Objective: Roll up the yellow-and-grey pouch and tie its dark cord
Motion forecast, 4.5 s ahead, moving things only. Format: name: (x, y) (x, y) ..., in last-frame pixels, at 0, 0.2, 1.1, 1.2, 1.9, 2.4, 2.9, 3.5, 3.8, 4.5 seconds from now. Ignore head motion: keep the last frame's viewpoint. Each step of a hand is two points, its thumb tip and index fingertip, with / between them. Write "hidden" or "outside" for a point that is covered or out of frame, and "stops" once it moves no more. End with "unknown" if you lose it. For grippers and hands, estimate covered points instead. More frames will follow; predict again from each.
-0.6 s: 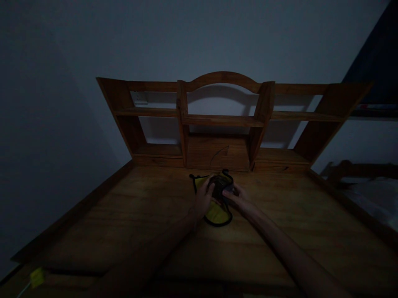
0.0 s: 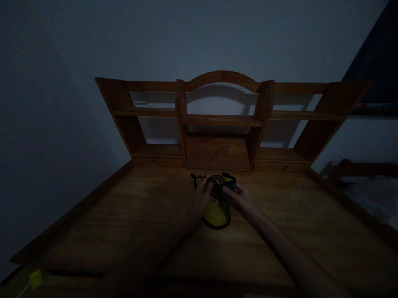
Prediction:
left hand: (213, 182)/(213, 175) (214, 183)/(216, 174) (213, 185)/(218, 178) (213, 185)/(217, 179) (215, 185)/(216, 180) (219, 187)/(220, 180) (218, 187)/(219, 181) (216, 185)/(216, 180) stops
right hand: (225, 189)/(223, 185) (225, 188)/(222, 185) (227, 188)/(224, 179) (225, 190)/(223, 179) (225, 190)/(225, 180) (226, 190)/(225, 179) stops

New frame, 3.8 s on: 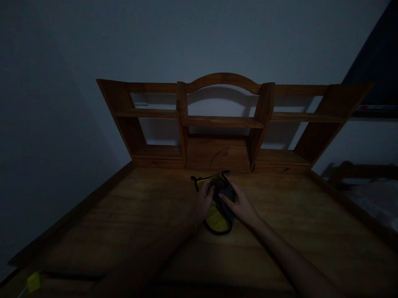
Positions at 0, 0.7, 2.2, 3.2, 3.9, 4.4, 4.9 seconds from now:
right hand: (222, 195)/(224, 176) (225, 191)/(226, 179) (217, 203)/(223, 178) stops

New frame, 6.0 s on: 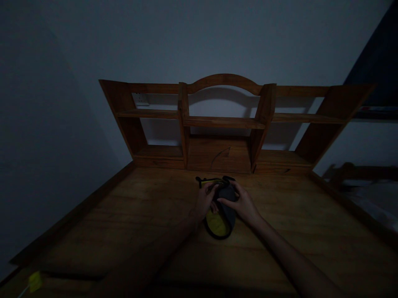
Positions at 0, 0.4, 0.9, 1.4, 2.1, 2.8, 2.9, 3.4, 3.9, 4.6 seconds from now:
right hand: (220, 200)/(226, 182) (221, 200)/(225, 180) (221, 200)/(225, 180) (221, 199)/(226, 179) (222, 197)/(226, 180) (225, 193)/(225, 181) stops

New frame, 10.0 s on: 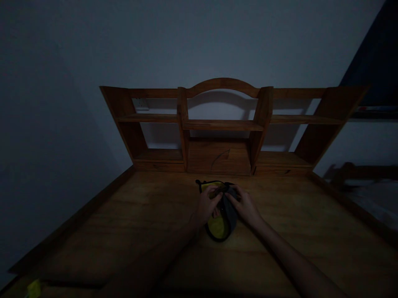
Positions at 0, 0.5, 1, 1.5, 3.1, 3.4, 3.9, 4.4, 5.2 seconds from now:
left hand: (223, 192)/(219, 188) (224, 193)/(220, 189) (224, 192)/(219, 189) (222, 191)/(218, 189) (220, 189)/(220, 188) (218, 188)/(219, 187) stops

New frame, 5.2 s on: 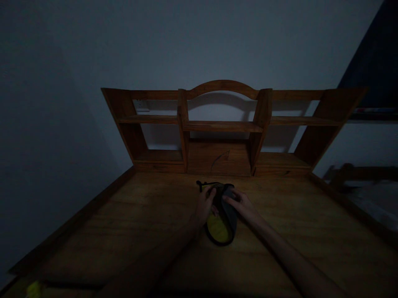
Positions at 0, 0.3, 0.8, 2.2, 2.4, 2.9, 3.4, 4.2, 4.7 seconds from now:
yellow-and-grey cloth with dark trim: (223, 215) (224, 215) (223, 215) (224, 212) (224, 212) (224, 214) (242, 220) (273, 230) (296, 232)
small round glass dish: (218, 195) (218, 195) (218, 195) (220, 194) (220, 194) (223, 199) (229, 202) (235, 187) hidden
left hand: (217, 189)/(218, 188) (217, 189)/(217, 188) (217, 190)/(217, 188) (223, 193)/(219, 188) (223, 192)/(219, 188) (223, 194)/(223, 191) (225, 196)/(224, 191) (234, 180)/(230, 179) unknown
right hand: (225, 197)/(223, 193) (225, 196)/(223, 193) (226, 195)/(223, 192) (230, 193)/(226, 189) (229, 192)/(226, 191) (236, 189)/(232, 200) unknown

